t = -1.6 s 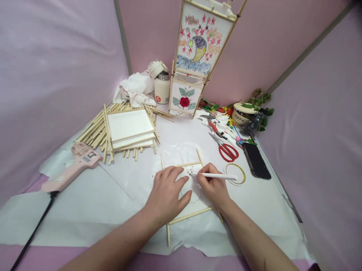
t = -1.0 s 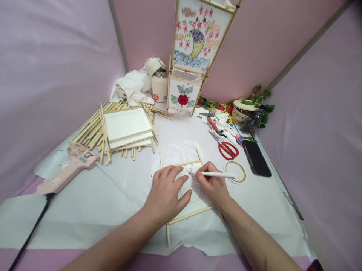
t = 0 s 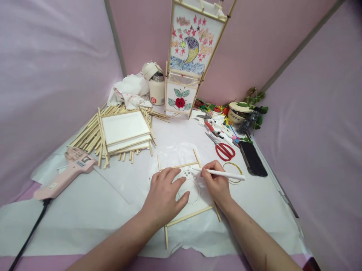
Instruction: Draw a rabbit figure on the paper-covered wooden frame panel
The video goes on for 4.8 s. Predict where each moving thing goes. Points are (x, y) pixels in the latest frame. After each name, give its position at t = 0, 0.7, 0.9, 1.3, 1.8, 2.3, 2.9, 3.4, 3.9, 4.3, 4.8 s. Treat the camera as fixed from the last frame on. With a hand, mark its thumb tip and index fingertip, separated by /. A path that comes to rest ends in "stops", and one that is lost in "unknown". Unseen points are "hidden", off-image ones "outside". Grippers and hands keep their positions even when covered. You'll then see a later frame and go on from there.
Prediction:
white pen: (221, 174) (230, 163) (216, 170) (212, 174) (211, 174) (210, 174) (211, 174) (211, 173) (217, 165) (216, 166) (218, 171)
right hand: (203, 170)/(205, 173) (208, 164)/(208, 168) (200, 167)/(202, 170) (195, 171)/(198, 175) (194, 171)/(197, 176) (194, 171)/(197, 176) (194, 171)/(198, 176) (195, 171)/(199, 175) (205, 163)/(208, 168) (204, 165)/(207, 169) (206, 172)/(204, 173)

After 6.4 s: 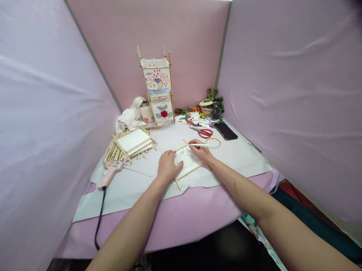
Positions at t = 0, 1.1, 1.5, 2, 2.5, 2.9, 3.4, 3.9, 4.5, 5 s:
white pen: (197, 145) (197, 142) (197, 142) (197, 142) (198, 142) (203, 132) (200, 140) (201, 142) (196, 141) (197, 140)
left hand: (180, 161)/(177, 152) (181, 158)/(176, 152) (181, 158)/(176, 153) (180, 160)/(176, 152) (181, 162)/(179, 153) (169, 155)/(173, 153) (165, 155)/(168, 152) (165, 156)/(171, 154) (166, 158)/(174, 159) (166, 159)/(174, 160)
right hand: (192, 146)/(188, 145) (190, 143)/(192, 149) (190, 144)/(192, 150) (189, 144)/(192, 150) (190, 144)/(189, 144) (192, 138)/(194, 142) (191, 142)/(191, 143) (193, 142)/(192, 143) (187, 143)/(187, 146) (189, 141)/(187, 140)

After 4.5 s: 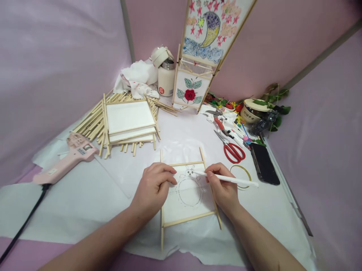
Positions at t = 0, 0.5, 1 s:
left hand: (163, 180)/(175, 186) (163, 180)/(175, 187) (178, 206)/(199, 191)
right hand: (208, 171)/(206, 175) (213, 169)/(210, 167) (211, 171)/(208, 167)

